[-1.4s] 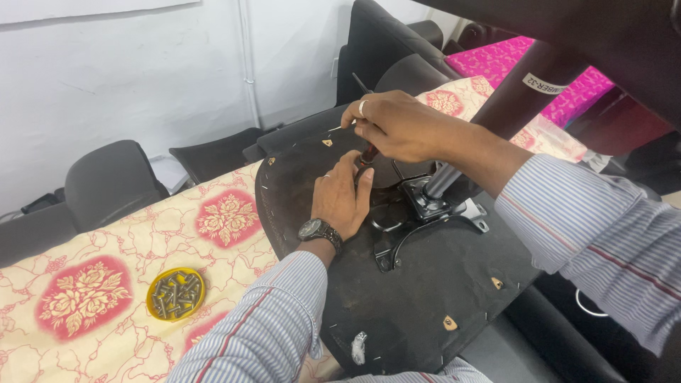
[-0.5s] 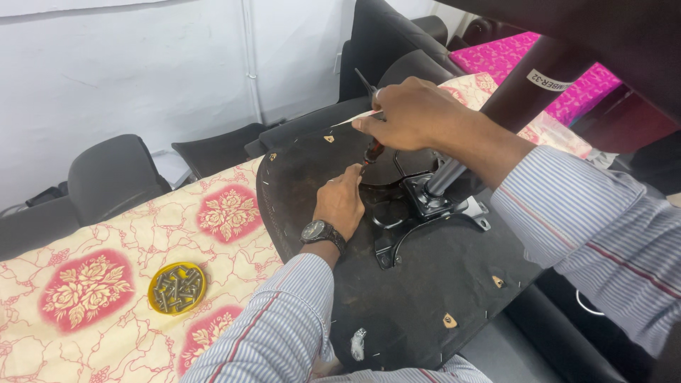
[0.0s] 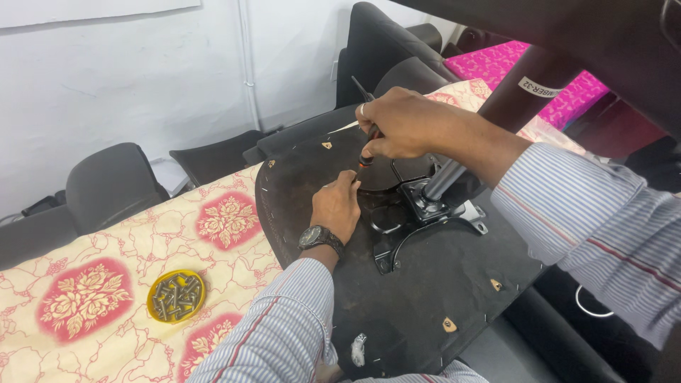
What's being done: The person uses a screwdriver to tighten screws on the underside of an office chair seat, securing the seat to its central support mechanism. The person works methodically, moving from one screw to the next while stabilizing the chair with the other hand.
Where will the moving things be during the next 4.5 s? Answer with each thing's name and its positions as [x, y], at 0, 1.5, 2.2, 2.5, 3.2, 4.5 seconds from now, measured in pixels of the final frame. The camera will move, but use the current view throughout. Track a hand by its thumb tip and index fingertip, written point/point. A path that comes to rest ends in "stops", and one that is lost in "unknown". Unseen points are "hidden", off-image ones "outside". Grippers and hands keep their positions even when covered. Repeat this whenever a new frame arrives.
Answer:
left hand: [358, 182]/[353, 177] [356, 188]/[353, 188] stops
right hand: [365, 155]/[380, 137] [344, 158]/[353, 131] [356, 165]/[362, 137] [354, 128]/[382, 129] [358, 129]/[387, 131] [356, 148]/[369, 128]

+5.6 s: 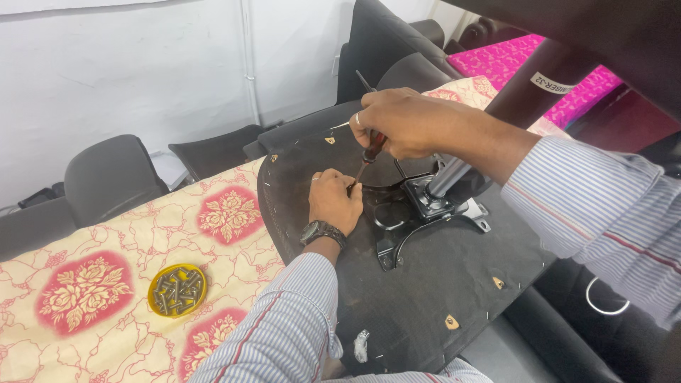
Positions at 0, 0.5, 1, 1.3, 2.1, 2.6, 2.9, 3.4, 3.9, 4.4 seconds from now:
red and black screwdriver: [371, 151] [384, 154] [367, 149] [364, 148] [363, 144] [365, 151] [368, 148] [366, 155] [361, 142] [379, 138]
right hand: [389, 148]/[374, 144] [372, 127]/[418, 143] [371, 152]/[366, 141] [350, 114]/[363, 102] [351, 135]/[365, 106] [356, 141]/[370, 107] [365, 138]/[373, 105] [366, 142]/[374, 109] [352, 142]/[357, 104] [371, 133]/[380, 95]

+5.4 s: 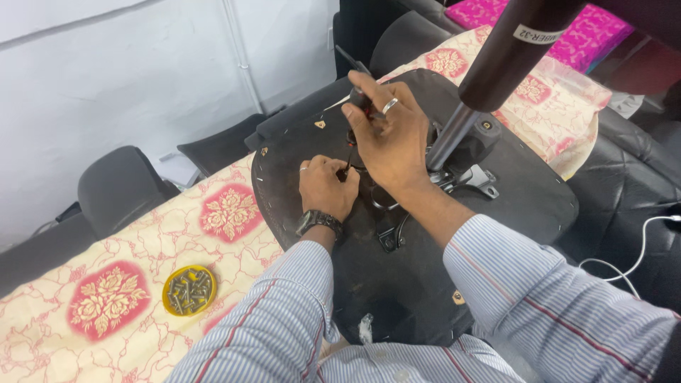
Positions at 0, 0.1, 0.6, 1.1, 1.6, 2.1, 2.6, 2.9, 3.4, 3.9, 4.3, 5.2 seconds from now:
left hand: [352, 171]/[345, 168] [351, 173]/[345, 170] [350, 174]/[343, 170] [344, 175]/[344, 169] [343, 190]/[348, 177] [346, 190]/[348, 172] [349, 198]/[346, 170] [349, 199]/[344, 171] [349, 198]/[344, 172] [335, 192]/[330, 182] stops

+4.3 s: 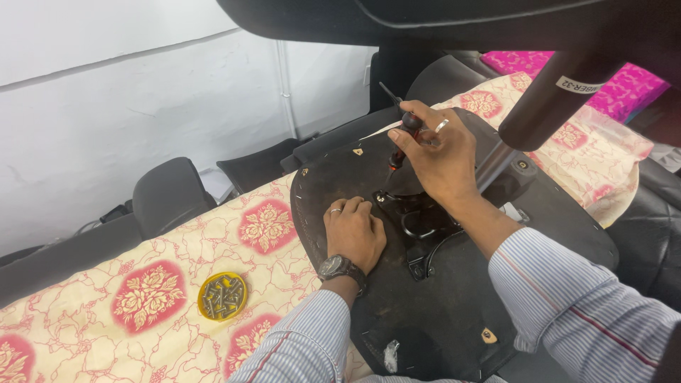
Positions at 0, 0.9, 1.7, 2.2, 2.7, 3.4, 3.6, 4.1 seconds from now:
right hand: [398, 135]/[405, 103] [398, 133]/[409, 105] [407, 129]/[416, 102] [388, 142]/[393, 110] [392, 134]/[397, 103] [386, 135]/[385, 101] [388, 140]/[384, 102] [399, 141]/[410, 111]

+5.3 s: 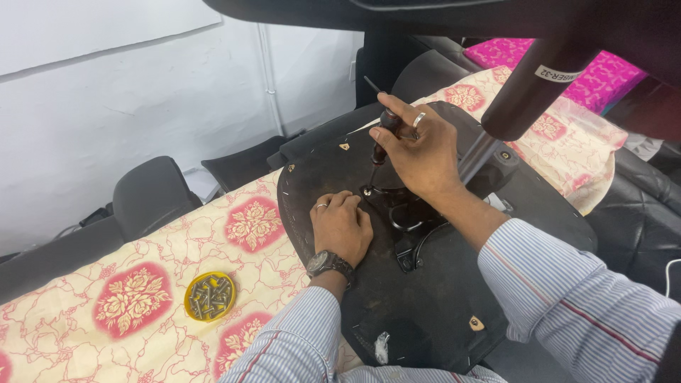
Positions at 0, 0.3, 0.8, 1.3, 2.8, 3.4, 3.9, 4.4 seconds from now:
red and black screwdriver: [380, 152] [375, 151] [375, 152] [407, 139] [431, 175] [427, 176] [420, 178] [413, 182]
left hand: [359, 212]/[358, 200] [360, 211]/[358, 199] [359, 210]/[357, 198] [369, 187]/[369, 185] [370, 186]/[368, 190] [382, 182]/[373, 184] [380, 184]/[371, 187] [384, 191]/[376, 193]
right hand: [375, 131]/[383, 96] [370, 133]/[371, 100] [373, 136]/[375, 97] [408, 120]/[427, 82] [434, 150]/[451, 120] [426, 151]/[441, 122] [422, 151]/[437, 125] [416, 151]/[431, 126]

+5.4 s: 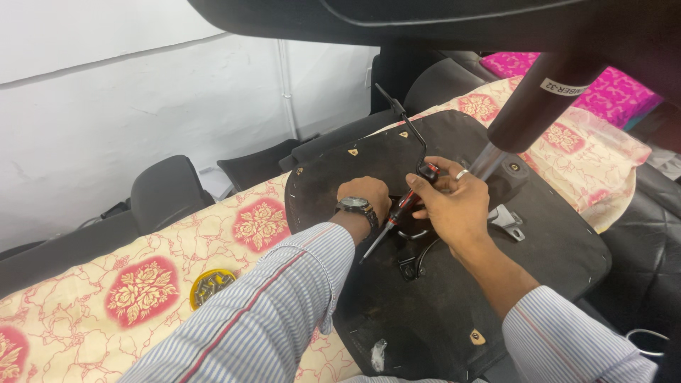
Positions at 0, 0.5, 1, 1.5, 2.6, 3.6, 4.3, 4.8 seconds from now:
red and black screwdriver: [400, 210] [396, 223] [394, 228] [392, 228] [393, 229] [393, 232] [396, 230] [382, 222]
left hand: [384, 199]/[375, 204] [386, 201]/[373, 203] [387, 201]/[376, 202] [375, 200]/[370, 193] [381, 202]/[373, 201] [390, 202]/[377, 199] [388, 203]/[374, 202] [386, 174]/[389, 198]
right hand: [411, 178]/[425, 162] [409, 189]/[423, 177] [407, 193]/[419, 185] [405, 193]/[418, 187] [405, 194]/[419, 188] [409, 197]/[421, 189] [410, 198]/[421, 188] [408, 178]/[405, 173]

